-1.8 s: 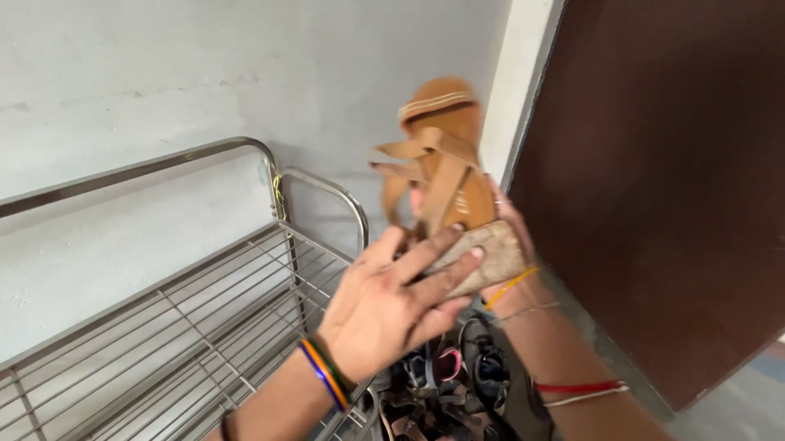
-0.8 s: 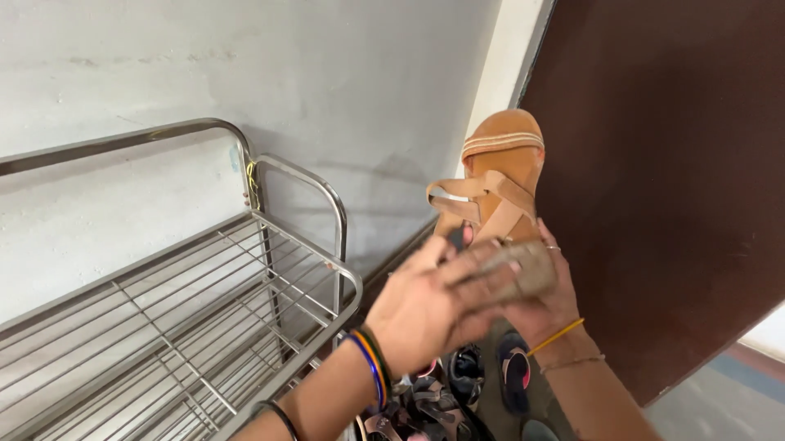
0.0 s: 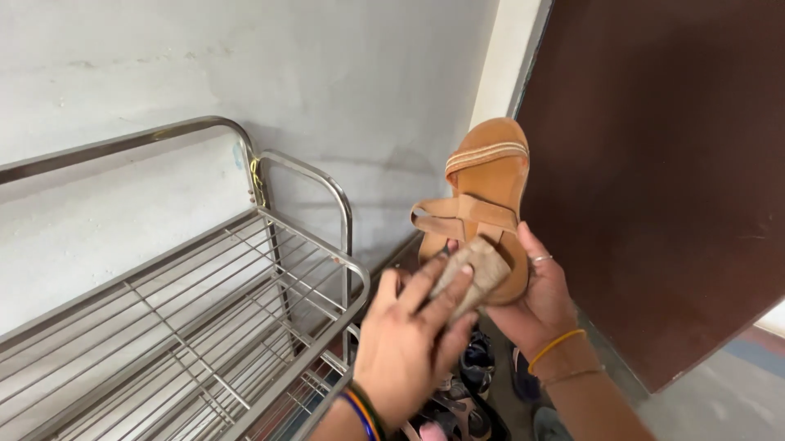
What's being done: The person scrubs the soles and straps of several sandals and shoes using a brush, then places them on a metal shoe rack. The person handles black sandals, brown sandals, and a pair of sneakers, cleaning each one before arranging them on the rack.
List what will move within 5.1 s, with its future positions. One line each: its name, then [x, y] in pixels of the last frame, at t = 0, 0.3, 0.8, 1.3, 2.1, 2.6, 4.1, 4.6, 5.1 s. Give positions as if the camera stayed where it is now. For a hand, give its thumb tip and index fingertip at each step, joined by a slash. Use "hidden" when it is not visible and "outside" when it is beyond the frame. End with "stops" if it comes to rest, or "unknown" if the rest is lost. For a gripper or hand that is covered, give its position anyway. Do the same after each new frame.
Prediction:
wooden scrub brush: [469, 277] [381, 187] [509, 230] [484, 209] [487, 231] [392, 147] [339, 139] [318, 176] [332, 197]
tan strappy sandal: [486, 208] [476, 205] [449, 192] [460, 231] [445, 236] [446, 263] [404, 272] [394, 266] [377, 236]
left hand: [469, 322]/[466, 270] [392, 204]/[373, 178] [492, 287]/[508, 233] [449, 253]/[457, 230] [469, 271]/[485, 232] [394, 173]/[386, 143] [352, 174]/[348, 137] [333, 210]/[327, 175] [342, 245]/[338, 201]
right hand: [523, 225]/[473, 216] [516, 228]/[471, 218] [493, 275]/[477, 247] [484, 293]/[469, 248] [476, 302]/[468, 268] [481, 308]/[459, 270] [458, 321]/[414, 294] [436, 317]/[394, 296] [413, 287]/[377, 253]

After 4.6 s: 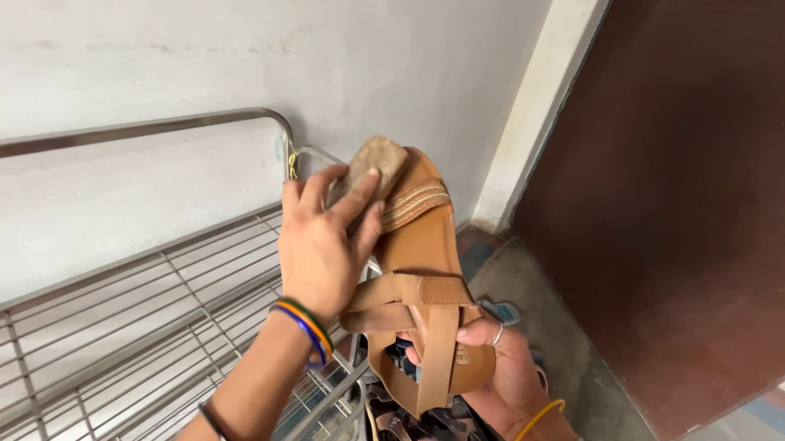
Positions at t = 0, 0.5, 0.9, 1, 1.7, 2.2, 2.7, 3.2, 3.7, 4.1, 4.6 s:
wooden scrub brush: [368, 178] [383, 199] [359, 220] [379, 221] [387, 215] [353, 267] [272, 314] [143, 356] outside outside outside
tan strappy sandal: [426, 272] [414, 242] [395, 256] [402, 255] [409, 242] [395, 244] [315, 269] [234, 295] [99, 314] outside outside
left hand: [378, 212]/[377, 178] [386, 246]/[389, 203] [368, 264]/[372, 225] [374, 264]/[376, 227] [391, 264]/[396, 227] [367, 303]/[355, 266] [294, 340]/[266, 309] [179, 394]/[139, 356] outside outside outside
right hand: [465, 327]/[422, 302] [447, 294]/[411, 258] [425, 301]/[393, 271] [439, 301]/[408, 272] [442, 285]/[409, 258] [437, 271]/[408, 256] [364, 290]/[334, 282] [284, 315]/[244, 315] [152, 335]/[114, 332] [63, 406]/[31, 383] [70, 421]/[25, 406]

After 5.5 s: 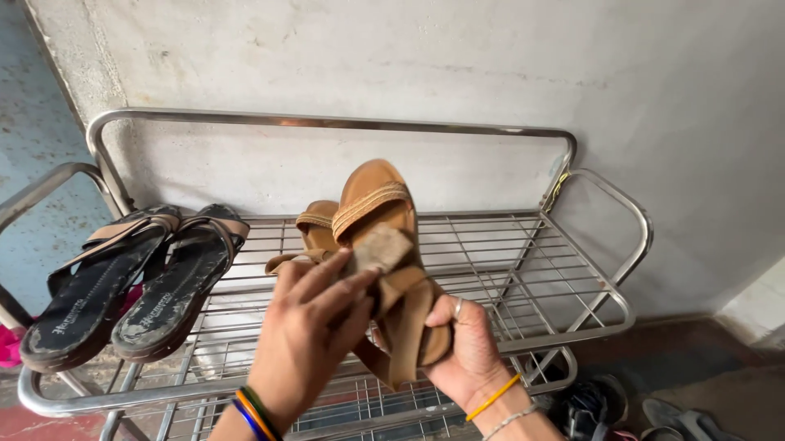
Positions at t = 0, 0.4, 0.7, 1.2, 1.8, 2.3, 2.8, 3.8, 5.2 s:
wooden scrub brush: [370, 261] [361, 266] [359, 267] [338, 262] [296, 296] [278, 249] [260, 237] [283, 203] [229, 342]
tan strappy sandal: [390, 263] [384, 269] [383, 272] [372, 284] [347, 302] [332, 280] [334, 278] [333, 279] [329, 261]
tan strappy sandal: [314, 239] [314, 239] [314, 239] [314, 239] [314, 239] [295, 304] [301, 286] [302, 286] [280, 276]
left hand: [368, 306]/[372, 271] [360, 308]/[356, 275] [361, 305]/[355, 275] [350, 305]/[348, 272] [287, 311]/[288, 284] [287, 269]/[274, 245] [277, 257]/[266, 238] [295, 220]/[281, 208] [270, 322]/[232, 325]
right hand: [434, 312]/[391, 281] [423, 314]/[380, 285] [422, 311]/[377, 287] [418, 322]/[370, 292] [396, 320]/[360, 313] [313, 344]/[344, 271] [309, 345]/[341, 274] [311, 343]/[337, 273] [303, 296]/[311, 274]

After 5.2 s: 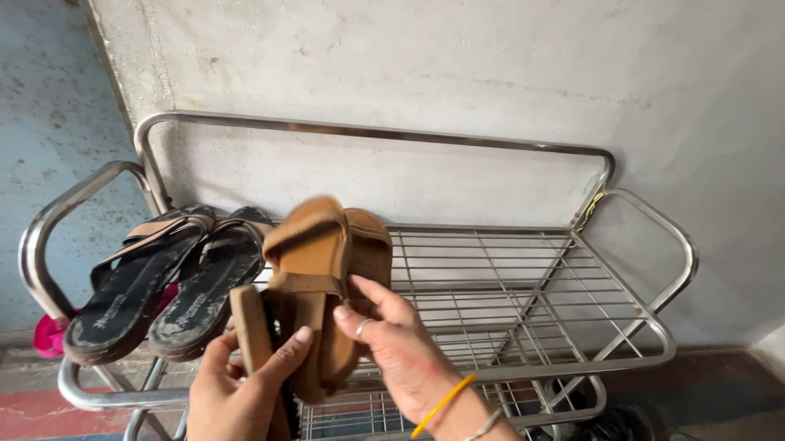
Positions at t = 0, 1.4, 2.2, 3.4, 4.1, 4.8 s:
wooden scrub brush: [258, 349] [247, 317] [311, 301] [341, 338] outside outside
tan strappy sandal: [364, 276] [366, 278] [374, 271] [377, 267] [384, 315] [384, 315]
tan strappy sandal: [307, 282] [293, 273] [302, 255] [296, 281] [302, 315] [302, 315]
left hand: [300, 333]/[260, 331] [288, 313]/[258, 295] [330, 339]/[289, 297] [321, 372]/[310, 330] outside outside
right hand: [339, 311]/[344, 286] [347, 331]/[390, 258] [355, 333]/[394, 265] [369, 333]/[395, 270] outside outside

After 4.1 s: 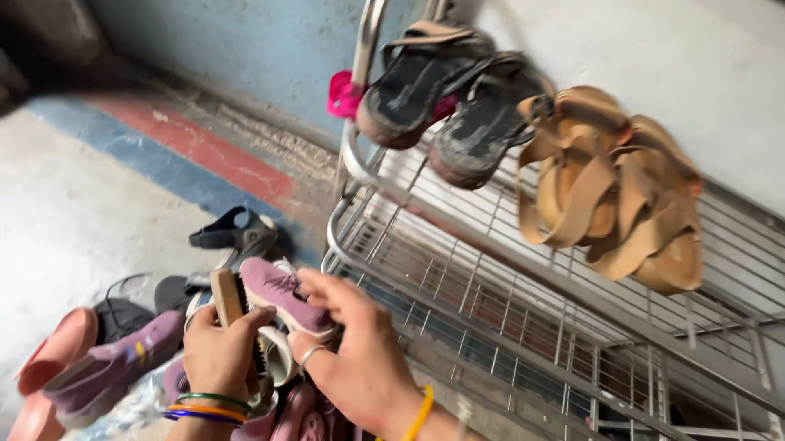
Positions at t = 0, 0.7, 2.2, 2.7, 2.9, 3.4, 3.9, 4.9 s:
wooden scrub brush: [232, 316] [265, 355] outside outside outside outside [306, 427] outside
olive green sport sandal: [277, 358] [277, 358] outside outside outside outside outside outside
purple striped slip-on sneaker: hidden [204, 365] [204, 365] [204, 365] [204, 365] [204, 365] [204, 365] [302, 400]
pink slipper with red sole: [298, 414] [298, 414] [298, 414] [298, 414] [298, 414] [298, 414] [298, 414] outside
left hand: [267, 310]/[245, 316] [288, 357]/[279, 351] outside outside outside outside outside outside
right hand: [299, 335]/[306, 269] [296, 338]/[297, 337] outside outside outside outside [462, 413]/[426, 434] [400, 399]/[361, 415]

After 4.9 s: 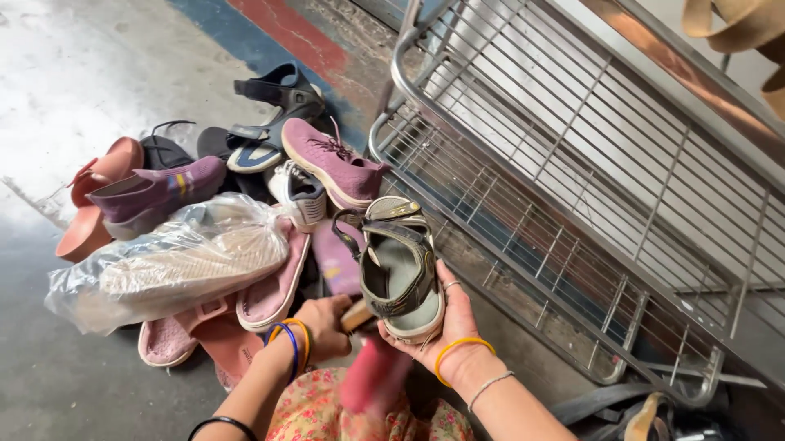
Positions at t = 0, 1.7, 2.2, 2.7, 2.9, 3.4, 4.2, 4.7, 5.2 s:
wooden scrub brush: [356, 316] [5, 379] [81, 341] [97, 310] [91, 274] [347, 336] [344, 288] [394, 284] [482, 252]
olive green sport sandal: [400, 269] [395, 280] [352, 298] [354, 286] [371, 283] [389, 274] [435, 286] [461, 290] [545, 282]
olive green sport sandal: hidden [334, 277] hidden hidden hidden [313, 258] [342, 254] [394, 236] [480, 200]
shoes in clear plastic bag: [172, 263] [45, 402] [129, 364] [129, 364] [129, 364] [129, 364] hidden hidden hidden
purple striped slip-on sneaker: [157, 196] [157, 196] [157, 196] [157, 196] [142, 192] [185, 230] stops
purple striped slip-on sneaker: [337, 257] [352, 345] stops
pink slipper with red sole: [374, 374] [410, 395] stops
beige clog: hidden [106, 283] [106, 283] [125, 262] [121, 244] hidden hidden hidden hidden
left hand: [340, 335]/[339, 309] [26, 332]/[10, 339] [74, 311]/[77, 311] [111, 281]/[104, 276] [119, 253]/[113, 253] [309, 353]/[317, 326] [347, 324]/[333, 306] [393, 310]/[380, 286] [469, 283]/[463, 251]
right hand: [439, 260]/[396, 275] [431, 264]/[394, 284] [397, 285]/[362, 302] [396, 271]/[359, 289] [409, 267]/[374, 286] [428, 261]/[389, 280] [476, 279]/[439, 289] [502, 293]/[461, 302] [586, 307]/[535, 287]

